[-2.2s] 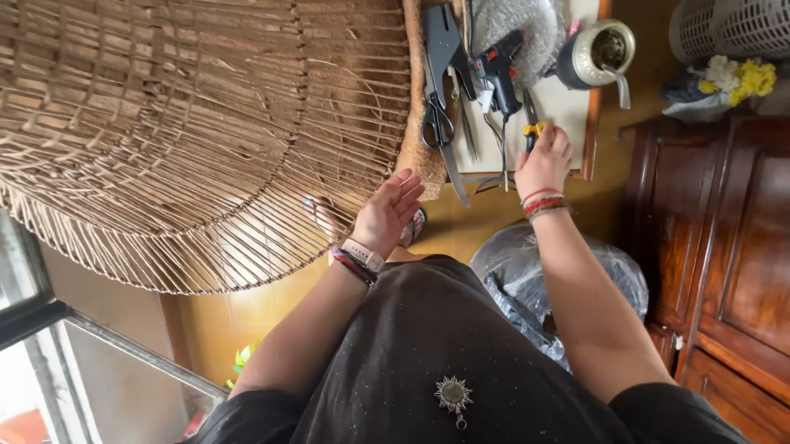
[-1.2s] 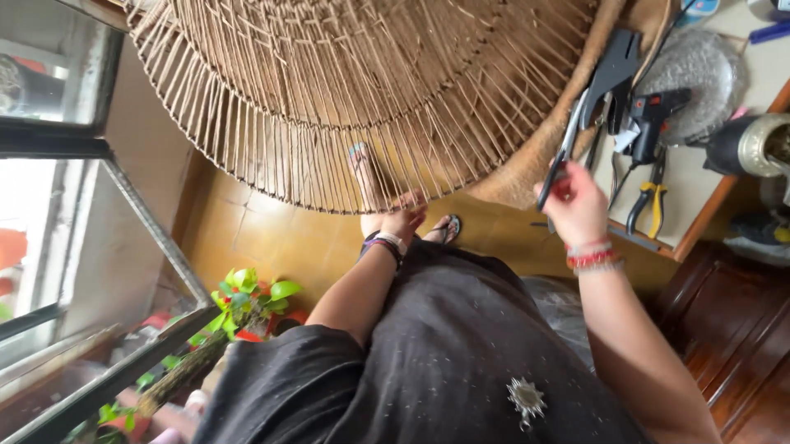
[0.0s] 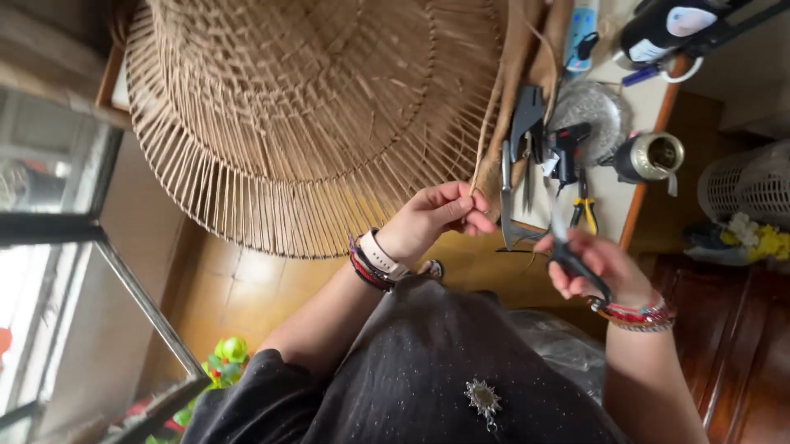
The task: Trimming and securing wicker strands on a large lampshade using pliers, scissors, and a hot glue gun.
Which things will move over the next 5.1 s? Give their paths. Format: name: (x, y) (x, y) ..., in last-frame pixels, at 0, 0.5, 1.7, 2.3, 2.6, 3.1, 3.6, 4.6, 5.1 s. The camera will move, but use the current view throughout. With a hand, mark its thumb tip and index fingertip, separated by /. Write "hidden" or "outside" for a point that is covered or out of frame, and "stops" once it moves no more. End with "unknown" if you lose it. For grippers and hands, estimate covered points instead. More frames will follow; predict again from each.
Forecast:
black-handled scissors: (563, 247) (530, 217) (668, 205) (663, 207) (652, 215) (617, 219) (632, 213) (611, 206) (617, 212)
long wicker strand: (485, 136) (583, 160) (659, 146) (664, 151) (684, 144) (655, 151) (597, 117) (595, 136) (591, 137)
left hand: (473, 198)/(487, 207) (513, 211)/(522, 227) (604, 223)/(627, 192) (617, 181)/(647, 158) (637, 202)/(653, 168) (612, 216)/(626, 189) (578, 184)/(589, 160) (596, 189)/(593, 180) (593, 182)/(586, 187)
right hand: (572, 256)/(545, 242) (519, 269)/(520, 240) (678, 258)/(659, 238) (659, 255)/(652, 231) (653, 260)/(645, 235) (619, 254)/(602, 231) (614, 238)/(616, 220) (615, 225)/(625, 218) (632, 213)/(635, 209)

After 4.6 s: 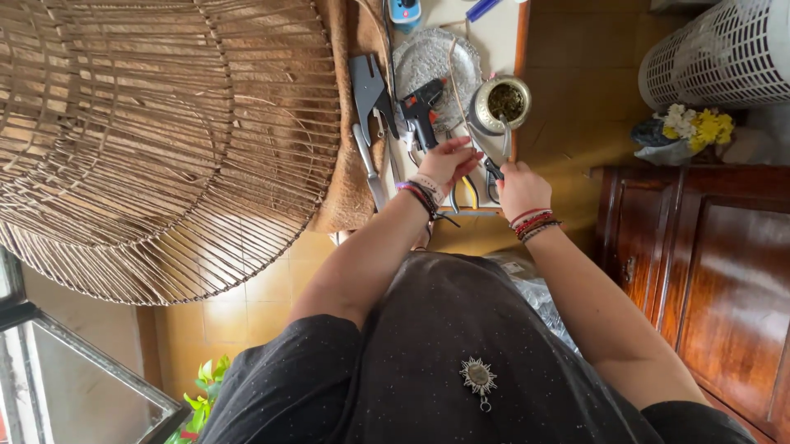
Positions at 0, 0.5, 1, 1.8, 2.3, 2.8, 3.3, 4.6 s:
black-handled scissors: (489, 165) (486, 175) (478, 176) stops
short piece of tan paper wicker: hidden hidden (464, 189) (215, 280) (122, 350) (102, 390) (112, 385) (110, 384)
left hand: (471, 151)/(468, 140) (468, 142)/(468, 146) (449, 168)/(455, 180) (203, 255)/(226, 278) (116, 334)/(140, 347) (100, 375)/(117, 381) (59, 419)/(64, 412) (73, 407)/(81, 398)
right hand: (498, 184)/(506, 174) (501, 172)/(503, 167) (479, 191)/(476, 191) (209, 289)/(204, 291) (118, 357)/(116, 356) (88, 400)/(96, 395) (142, 352)/(165, 359) (136, 364)/(145, 377)

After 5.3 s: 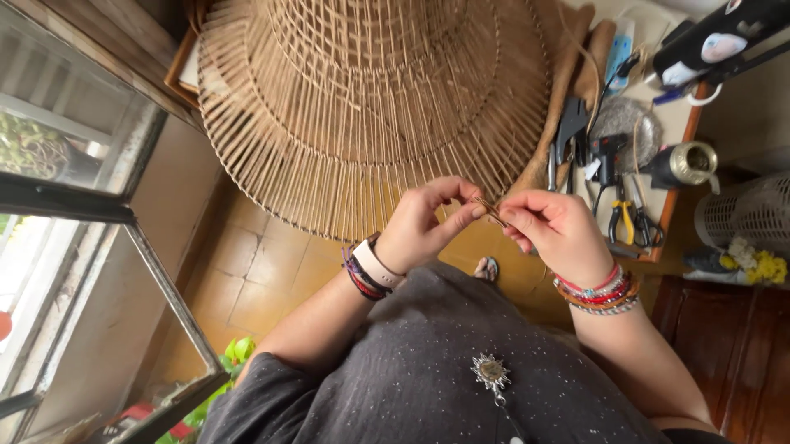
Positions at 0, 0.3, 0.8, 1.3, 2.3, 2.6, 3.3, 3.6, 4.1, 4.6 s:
short piece of tan paper wicker: (491, 212) (504, 198) (509, 192) (497, 191) (490, 199) (483, 195) (491, 211) (495, 214) (556, 194) (497, 215)
left hand: (487, 209)/(482, 205) (499, 197)/(489, 190) (498, 194)/(487, 189) (501, 198)/(488, 193) (492, 217)/(480, 212) (486, 212)/(475, 205) (488, 220)/(482, 212) (484, 215)/(485, 221) (478, 203)/(477, 219) (494, 210)/(491, 229)
right hand: (505, 212)/(500, 223) (510, 188)/(508, 199) (523, 181)/(523, 176) (513, 192)/(509, 192) (508, 200)/(503, 209) (488, 211)/(495, 213) (492, 192)/(503, 200) (500, 191)/(512, 204) (567, 169)/(564, 178) (499, 192)/(507, 206)

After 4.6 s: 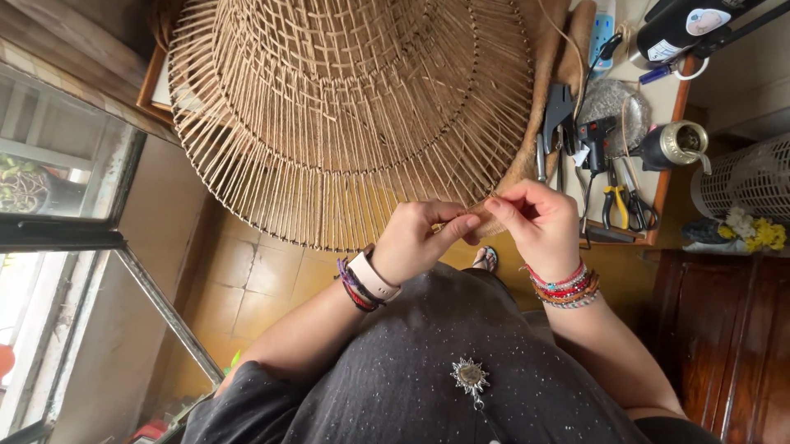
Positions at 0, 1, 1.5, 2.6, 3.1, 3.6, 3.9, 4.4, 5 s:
black-handled scissors: (633, 197) (633, 197) (633, 197) (633, 197) (632, 194) (623, 197) (666, 211) (666, 240) (652, 245)
short piece of tan paper wicker: (485, 220) (470, 226) (479, 243) (605, 268) (667, 220) (674, 204) (681, 197) (672, 203) (662, 217)
left hand: (481, 216)/(479, 235) (474, 230)/(468, 236) (498, 263)/(484, 261) (605, 255)/(587, 288) (661, 218)/(652, 231) (666, 208)/(669, 205) (669, 205)/(677, 180) (668, 220)/(661, 188) (655, 233)/(658, 201)
right hand: (486, 195)/(495, 208) (476, 212)/(493, 201) (476, 218)/(492, 230) (601, 230)/(602, 245) (635, 219)/(645, 212) (623, 219)/(637, 214) (666, 239)/(681, 225) (675, 289)/(637, 249) (644, 287)/(634, 256)

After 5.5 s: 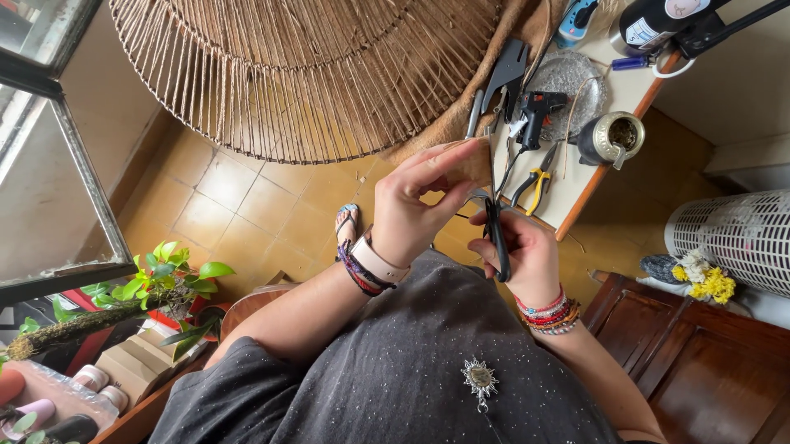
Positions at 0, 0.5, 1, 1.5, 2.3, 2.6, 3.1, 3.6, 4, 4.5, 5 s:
black-handled scissors: (492, 207) (473, 211) (449, 212) (463, 188) (550, 184) (553, 187) (489, 221) (489, 215) (489, 214) (493, 212) (510, 236)
short piece of tan paper wicker: (474, 164) (451, 186) (421, 194) (449, 214) (473, 187) (476, 192) (474, 171) (478, 176) (477, 177) (480, 190) (467, 192)
left hand: (471, 183)/(470, 141) (460, 205)/(451, 163) (428, 209)/(415, 169) (439, 232)/(450, 173) (464, 203)/(467, 165) (474, 207)/(472, 166) (469, 191)/(466, 147) (471, 194)/(474, 152) (475, 194)/(476, 152) (479, 209)/(481, 168) (464, 225)/(472, 167)
right hand: (466, 245)/(473, 223) (449, 246)/(453, 223) (428, 246)/(432, 229) (445, 219)/(449, 189) (479, 199)/(503, 191) (484, 202)/(507, 194) (462, 260)/(461, 229) (460, 249)/(467, 230) (459, 247)/(463, 234) (466, 238)/(469, 236) (511, 280)/(491, 259)

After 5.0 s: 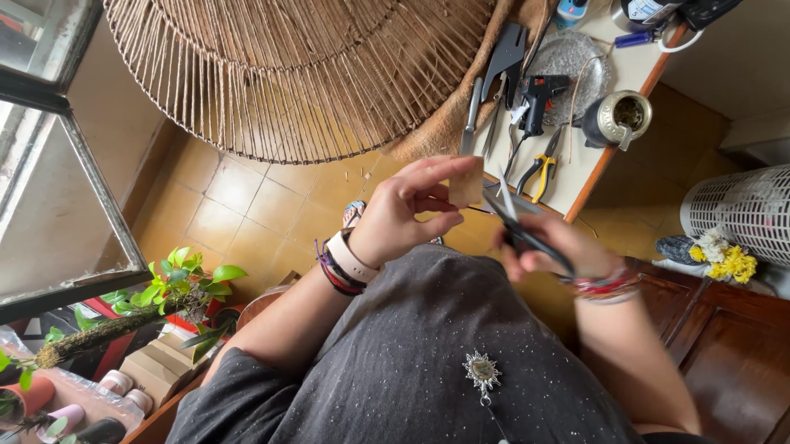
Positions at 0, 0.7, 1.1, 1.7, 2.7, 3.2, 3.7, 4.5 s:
black-handled scissors: (513, 226) (524, 240) (520, 237) (537, 243) (533, 225) (530, 223) (534, 224) (602, 266)
short piece of tan paper wicker: (467, 184) (494, 216) (492, 215) (482, 194) (495, 222) (492, 222) (497, 224) hidden
left hand: (465, 217)/(470, 157) (482, 240)/(506, 194) (481, 240)/(504, 194) (471, 235)/(487, 175) (489, 235)/(510, 200) (486, 235)/(506, 202) (489, 237)/(511, 201) (547, 179)/(553, 173)
right hand: (516, 270)/(496, 250) (538, 289)/(517, 251) (536, 282)/(523, 252) (557, 293)/(548, 267) (559, 274)/(550, 247) (555, 269)/(548, 241) (553, 266)/(549, 242) (581, 288)/(590, 285)

